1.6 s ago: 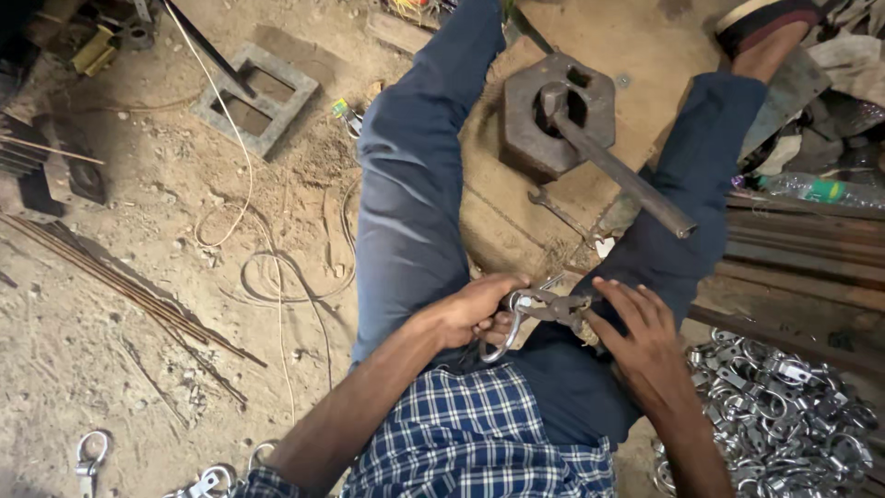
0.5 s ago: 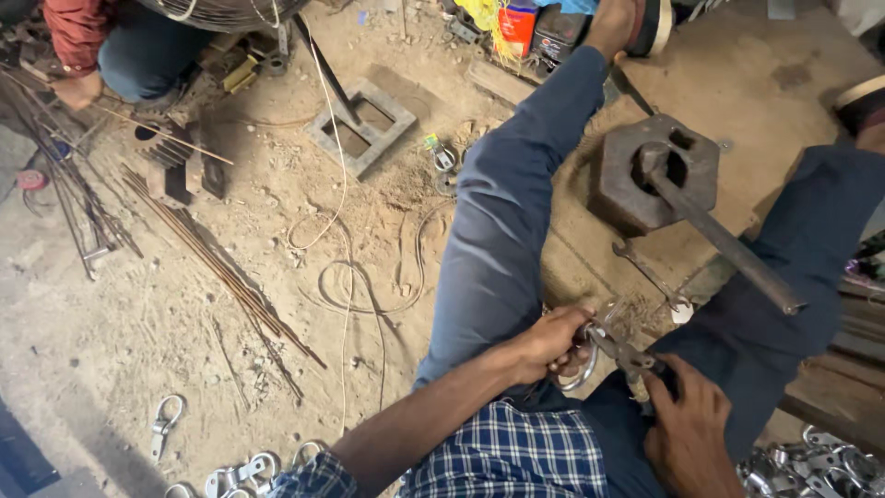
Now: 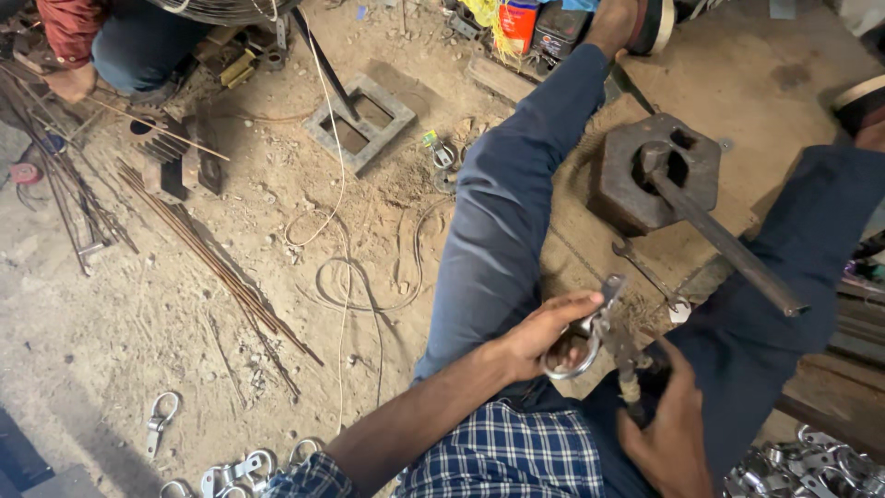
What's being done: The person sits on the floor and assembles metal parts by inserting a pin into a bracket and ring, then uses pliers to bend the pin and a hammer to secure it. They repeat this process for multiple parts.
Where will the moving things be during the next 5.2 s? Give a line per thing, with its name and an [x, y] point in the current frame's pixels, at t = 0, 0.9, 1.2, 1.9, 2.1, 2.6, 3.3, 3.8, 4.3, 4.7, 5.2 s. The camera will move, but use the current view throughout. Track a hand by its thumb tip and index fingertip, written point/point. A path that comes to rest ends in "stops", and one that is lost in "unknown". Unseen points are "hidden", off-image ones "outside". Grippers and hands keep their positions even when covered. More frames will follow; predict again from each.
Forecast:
shiny metal ring and bracket assembly: [593, 326] [579, 328] [577, 328] [571, 328] [576, 324] [589, 341] [592, 341] [589, 338] [589, 328] [590, 327] [577, 326]
black-handled pliers: [629, 371] [613, 357] [612, 361] [614, 359] [616, 355] [618, 378] [623, 377] [625, 364] stops
left hand: [596, 294]/[600, 317] [584, 299]/[583, 324] [586, 299]/[586, 321] [572, 296]/[576, 321] [576, 291]/[581, 323] [597, 304]/[600, 341] [590, 306]/[594, 323] [594, 301]/[596, 330] [589, 300]/[589, 330] [590, 298]/[593, 326] [576, 302]/[567, 333]
right hand: [624, 405]/[658, 340] [612, 403]/[637, 338] [615, 403]/[638, 346] [615, 404]/[641, 342] [616, 402]/[640, 338] [619, 408]/[648, 347] [619, 409]/[651, 343] [614, 397]/[654, 339] [621, 395]/[648, 328] [613, 388]/[655, 339] [620, 389]/[648, 372]

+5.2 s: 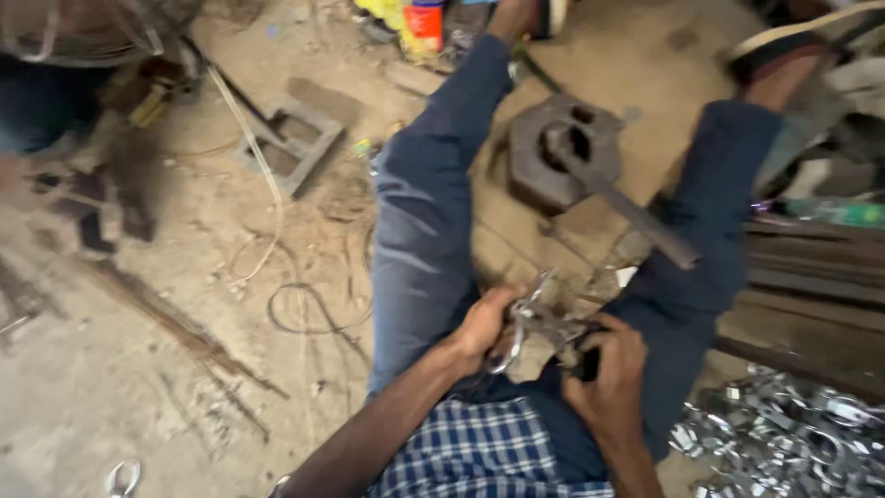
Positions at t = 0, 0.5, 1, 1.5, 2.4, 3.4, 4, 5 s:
shiny metal ring and bracket assembly: [521, 314] [530, 319] [525, 312] [527, 312] [527, 323] [526, 315] [554, 267] [503, 261]
black-handled pliers: [567, 338] [577, 341] [570, 330] [572, 332] [566, 341] [571, 339] [554, 344] [525, 324]
left hand: [517, 291]/[513, 322] [530, 292]/[525, 328] [522, 289]/[516, 320] [522, 290]/[516, 321] [515, 309]/[523, 304] [498, 282]/[538, 298] [569, 348]/[559, 346] [542, 309]/[535, 297]
right hand: [569, 367]/[590, 346] [584, 371]/[593, 343] [585, 369]/[584, 332] [585, 371]/[590, 339] [570, 360]/[584, 336] [575, 377]/[590, 334] [573, 364]/[527, 355] [545, 343]/[514, 368]

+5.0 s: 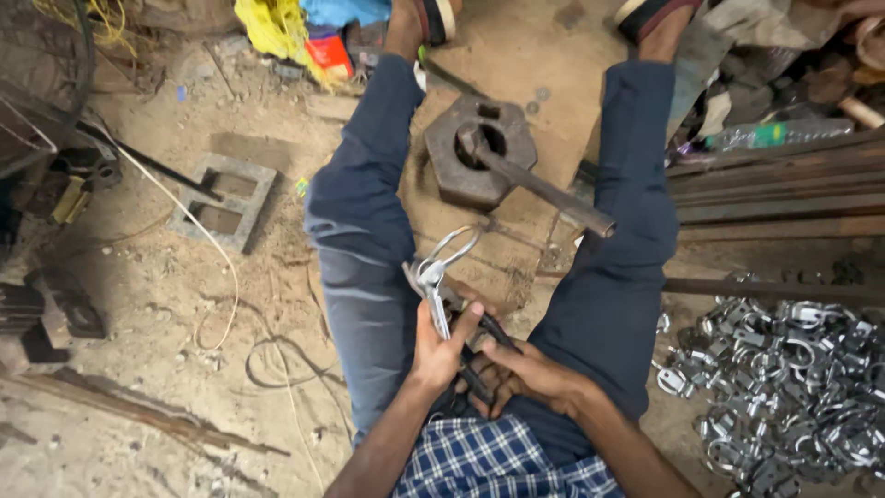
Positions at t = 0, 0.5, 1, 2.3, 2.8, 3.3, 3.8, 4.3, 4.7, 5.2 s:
shiny metal ring and bracket assembly: [431, 273] [420, 273] [430, 284] [466, 318] [463, 311] [505, 358] [504, 362] [425, 282] [435, 279] [440, 282]
black-handled pliers: [467, 326] [456, 310] [451, 344] [458, 356] [462, 354] [471, 379] [470, 385] [441, 347] [445, 341] [447, 338]
small open-ended wrench: [516, 239] [516, 239] [513, 232] [522, 332] [520, 361] [545, 439] [544, 443] [476, 292] stops
left hand: [478, 309]/[470, 299] [469, 299]/[469, 299] [472, 323]/[463, 325] [484, 356]/[473, 357] [483, 374]/[481, 359] [477, 418]/[500, 384] [481, 418]/[496, 390] [450, 354]/[450, 332] [453, 363]/[452, 337] [457, 367]/[457, 338]
right hand: [488, 341]/[469, 371] [479, 336]/[484, 344] [513, 253]/[510, 231] [520, 335]/[515, 325] [478, 363]/[497, 301] [515, 395]/[506, 358] [514, 400]/[500, 368] [498, 328]/[501, 280] [500, 310]/[491, 293] [500, 312]/[491, 297]

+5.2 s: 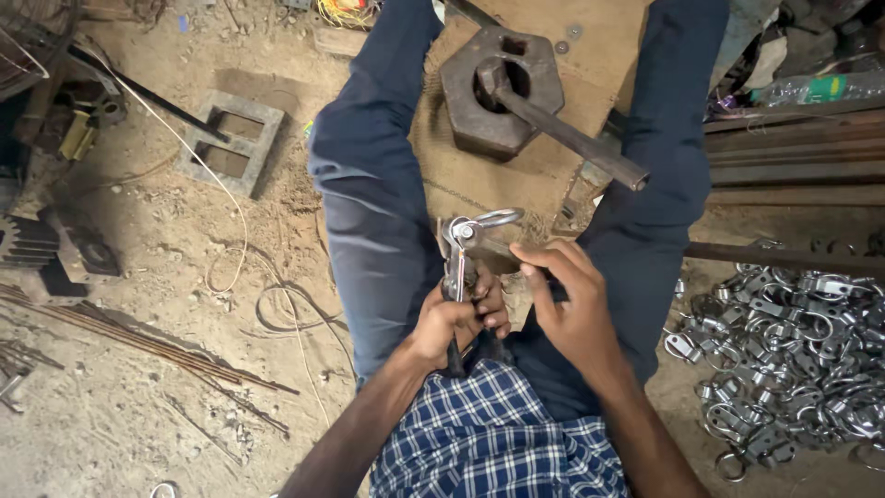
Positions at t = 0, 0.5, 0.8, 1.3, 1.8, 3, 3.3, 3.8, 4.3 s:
shiny metal ring and bracket assembly: [460, 231] [463, 232] [455, 237] [446, 241] [445, 239] [444, 238] [446, 240] [445, 262] [504, 308]
black-handled pliers: [465, 290] [466, 290] [458, 295] [441, 287] [436, 282] [434, 282] [441, 294] [431, 295] [466, 320]
small open-ended wrench: [501, 250] [502, 263] [492, 264] [473, 279] [469, 276] [473, 268] [482, 261] [547, 280] [556, 285]
left hand: [474, 320]/[476, 291] [470, 326]/[479, 293] [470, 323]/[476, 293] [465, 310]/[469, 278] [462, 298]/[452, 270] [468, 304]/[463, 290] [464, 316]/[464, 296] [458, 305]/[475, 296] [465, 319]/[473, 289]
right hand: [524, 266]/[516, 249] [523, 284]/[516, 252] [512, 291]/[508, 261] [480, 306]/[487, 277] [472, 303]/[480, 283] [487, 299]/[489, 271] [496, 292]/[493, 261] [533, 300]/[521, 281] [514, 317]/[489, 297]

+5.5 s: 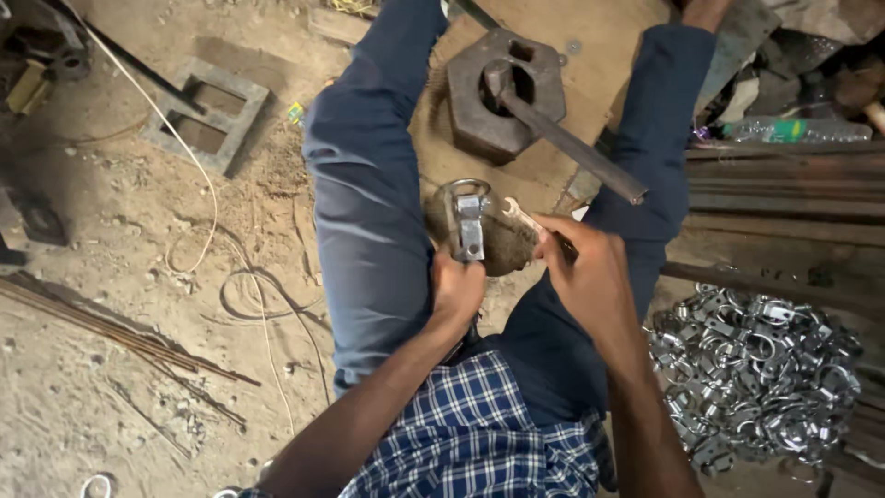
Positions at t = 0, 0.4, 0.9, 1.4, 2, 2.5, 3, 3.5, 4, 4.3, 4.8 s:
shiny metal ring and bracket assembly: [469, 209] [481, 207] [478, 208] [482, 207] [484, 210] [482, 209] [478, 206] [458, 200] [547, 240] [585, 256] [538, 287]
black-handled pliers: [456, 249] [470, 243] [468, 241] [470, 241] [471, 244] [469, 241] [466, 239] [452, 238] [502, 269] [461, 263] [464, 180]
small open-ended wrench: [534, 225] [520, 209] [504, 203] [503, 197] [508, 208] [498, 234] [497, 230] [522, 205] [528, 193] stops
left hand: [474, 258]/[470, 237] [478, 258]/[469, 240] [474, 258]/[467, 249] [477, 260]/[468, 244] [480, 261]/[465, 242] [483, 250]/[466, 243] [477, 254]/[462, 241] [467, 257]/[461, 232] [500, 303]/[482, 241] [472, 244]/[467, 224] [504, 249]/[509, 239]
right hand: [543, 233]/[534, 213] [526, 212]/[520, 199] [515, 201]/[509, 195] [522, 196]/[523, 197] [513, 209]/[510, 204] [497, 262]/[497, 224] [502, 259]/[503, 219] [527, 243]/[520, 202] [576, 221]/[540, 202] [616, 240]/[589, 216] [557, 267]/[536, 247]

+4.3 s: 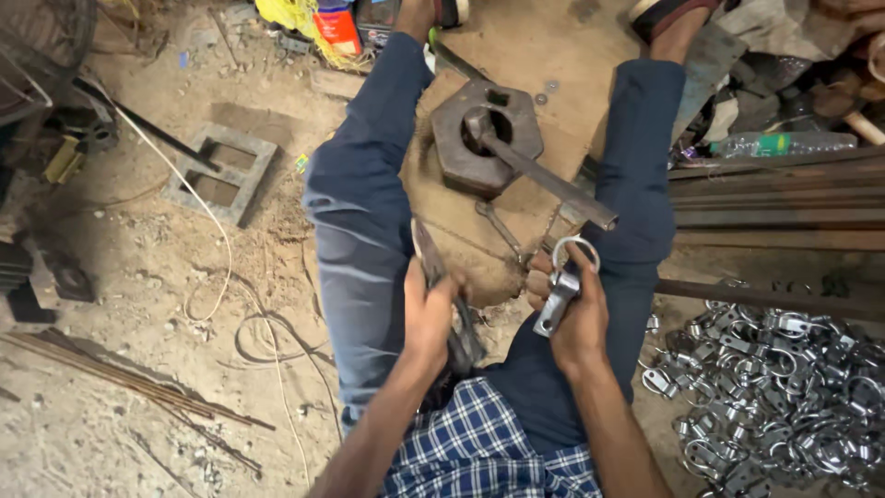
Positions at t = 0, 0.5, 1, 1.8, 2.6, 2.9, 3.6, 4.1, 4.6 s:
shiny metal ring and bracket assembly: [566, 282] [520, 314] [497, 312] [509, 290] [510, 295] [511, 294] [506, 309] [486, 330] [450, 295]
black-handled pliers: [445, 293] [443, 217] stops
left hand: [455, 275]/[450, 256] [485, 278]/[492, 268] [460, 276]/[474, 273] [470, 278]/[482, 267] [466, 277]/[478, 267] [467, 276]/[478, 267] [476, 308]/[477, 285] [482, 346]/[506, 322] [475, 320]/[474, 290]
right hand: [593, 265]/[568, 243] [534, 293]/[517, 276] [523, 319]/[511, 327] [537, 298]/[523, 303] [538, 297]/[525, 308] [539, 297]/[526, 303] [532, 315]/[524, 311] [519, 320]/[511, 306] [507, 256]/[512, 242]

